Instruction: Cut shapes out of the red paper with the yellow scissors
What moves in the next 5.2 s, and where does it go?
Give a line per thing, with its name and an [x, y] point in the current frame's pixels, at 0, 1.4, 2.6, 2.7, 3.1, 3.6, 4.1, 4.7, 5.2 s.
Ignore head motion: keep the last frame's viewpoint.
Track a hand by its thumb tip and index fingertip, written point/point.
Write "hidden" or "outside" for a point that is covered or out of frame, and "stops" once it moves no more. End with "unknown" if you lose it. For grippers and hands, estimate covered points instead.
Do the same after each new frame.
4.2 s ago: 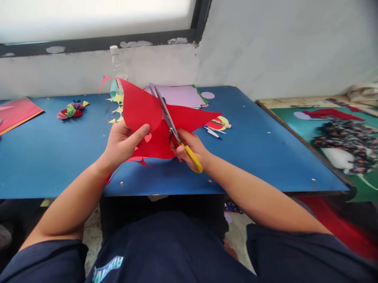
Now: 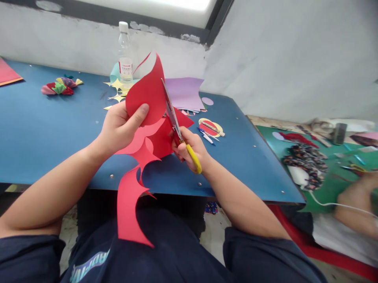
red paper sheet with cutouts: [151, 140] [152, 141] [155, 144] [155, 144] [156, 146] [156, 148] [155, 149] [155, 151] [155, 153]
left hand: [151, 104]/[146, 120] [144, 99]/[138, 117] [140, 100]/[145, 110] [139, 99]/[144, 109] [140, 99]/[144, 110] [142, 100]/[144, 110] [149, 105]/[144, 120] [145, 101]/[139, 119] [137, 93]/[133, 116]

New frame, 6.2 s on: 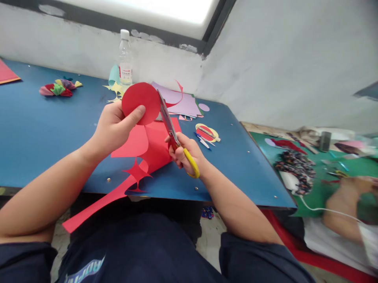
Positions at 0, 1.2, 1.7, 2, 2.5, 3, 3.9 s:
yellow-handled scissors: [177, 142] [178, 141] [177, 141] [178, 140] [179, 136] [173, 146] [180, 150]
red paper sheet with cutouts: [151, 157] [152, 160] [152, 159] [153, 160] [154, 189] stops
red paper circle: [141, 104] [143, 106] [143, 105] [142, 103] [144, 106] [156, 123] [169, 145]
left hand: [150, 106]/[143, 119] [149, 109]/[142, 123] [146, 106]/[139, 122] [145, 105]/[139, 119] [149, 106]/[138, 122] [161, 127]/[152, 133] [177, 150]/[169, 133]
right hand: [174, 149]/[165, 144] [175, 149]/[167, 145] [174, 150]/[167, 145] [174, 149]/[167, 145] [168, 143]/[169, 140] [165, 145]/[167, 141] [206, 136]/[208, 129]

